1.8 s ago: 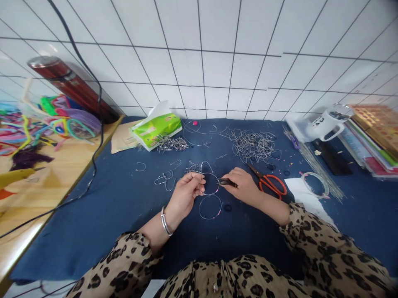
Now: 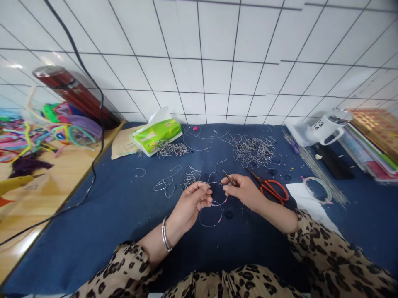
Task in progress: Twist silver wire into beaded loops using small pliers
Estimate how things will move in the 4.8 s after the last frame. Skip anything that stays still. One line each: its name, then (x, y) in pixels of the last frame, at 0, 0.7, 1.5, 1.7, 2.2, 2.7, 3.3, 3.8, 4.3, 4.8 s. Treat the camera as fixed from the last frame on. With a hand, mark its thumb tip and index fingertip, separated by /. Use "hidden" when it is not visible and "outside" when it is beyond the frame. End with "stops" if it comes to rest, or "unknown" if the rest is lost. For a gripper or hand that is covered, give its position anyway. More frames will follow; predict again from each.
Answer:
small dark needle-nose pliers: (231, 180) (229, 185) (223, 192) (230, 184) (231, 180) (227, 194) (224, 186) (213, 174) stops
silver wire loop piece with pink beads: (216, 190) (221, 202) (212, 205) (211, 202) (205, 201) (202, 199) (197, 196) (197, 190) stops
left hand: (208, 187)/(209, 187) (213, 192)/(213, 185) (206, 185)/(209, 189) (203, 184)/(207, 186) (200, 181)/(203, 184) (196, 179)/(200, 182) (190, 177)/(196, 179) stops
right hand: (225, 188)/(223, 183) (225, 192)/(221, 193) (219, 197)/(222, 201) (223, 188)/(221, 186) (227, 181)/(228, 186) (222, 192)/(223, 190) (220, 192)/(221, 183) (216, 175)/(215, 166) (217, 175)/(217, 169) (217, 177)/(221, 173)

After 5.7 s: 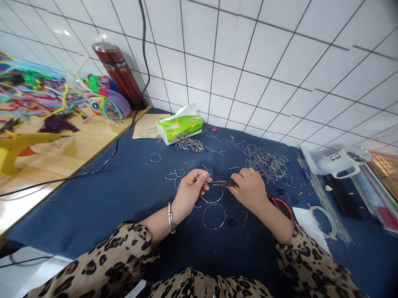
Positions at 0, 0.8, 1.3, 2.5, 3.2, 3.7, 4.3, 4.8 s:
left hand: (208, 174)/(210, 178) (211, 178)/(213, 180) (211, 177)/(213, 180) (215, 182)/(217, 180) (217, 180)/(217, 183) (216, 179)/(216, 183) (213, 177)/(213, 181) (213, 178)/(213, 181)
right hand: (230, 184)/(234, 180) (227, 187)/(234, 184) (225, 188)/(232, 186) (226, 189)/(232, 189) (228, 189)/(233, 186) (231, 186)/(236, 184) (234, 184)/(237, 182) (234, 182)/(237, 181)

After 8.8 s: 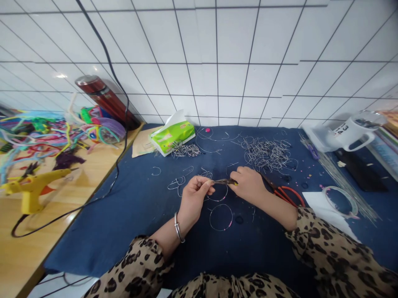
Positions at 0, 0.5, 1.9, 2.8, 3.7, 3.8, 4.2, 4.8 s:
small dark needle-nose pliers: (228, 181) (230, 181) (230, 185) (230, 184) (228, 187) stops
silver wire loop piece with pink beads: (216, 191) (216, 192) (218, 195) (216, 196) (210, 195) (210, 195) stops
left hand: (210, 181)/(211, 182) (211, 180)/(212, 182) (216, 187)/(216, 185) (215, 185)/(215, 182) (209, 185)/(213, 184) (209, 186)/(213, 185) (211, 189)/(213, 187) (212, 192)/(214, 190)
right hand: (230, 181)/(234, 181) (233, 180)/(235, 179) (232, 185)/(236, 184) (226, 188)/(235, 189) (230, 188)/(233, 186) (230, 188)/(233, 186) (228, 188)/(233, 187) (228, 191)/(233, 189)

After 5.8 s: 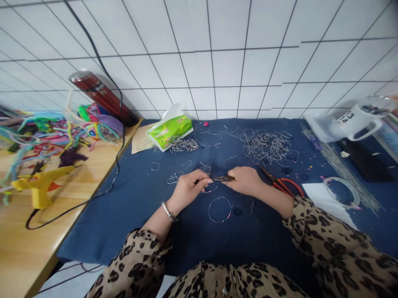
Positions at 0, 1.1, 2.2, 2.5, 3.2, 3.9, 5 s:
left hand: (210, 181)/(208, 182) (208, 179)/(211, 178) (201, 174)/(207, 172) (204, 176)/(209, 174) (206, 180)/(211, 177) (205, 176)/(210, 173) (206, 176)/(209, 177)

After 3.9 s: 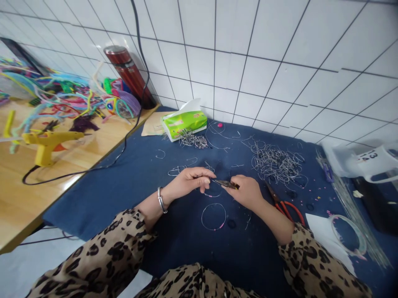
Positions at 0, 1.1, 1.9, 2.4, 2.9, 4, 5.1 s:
silver wire loop piece with pink beads: (211, 186) (210, 188) (211, 185) (213, 183) (213, 176) stops
left hand: (209, 179)/(214, 177) (210, 180)/(212, 181) (209, 180)/(211, 179) (208, 172)/(209, 165) (217, 185)/(218, 178) (219, 183)/(220, 183) (216, 181)/(217, 180)
right hand: (225, 186)/(234, 190) (224, 188)/(234, 191) (225, 186)/(236, 192) (226, 183)/(236, 190) (227, 181)/(237, 188) (222, 185)/(232, 190) (232, 182)/(237, 184)

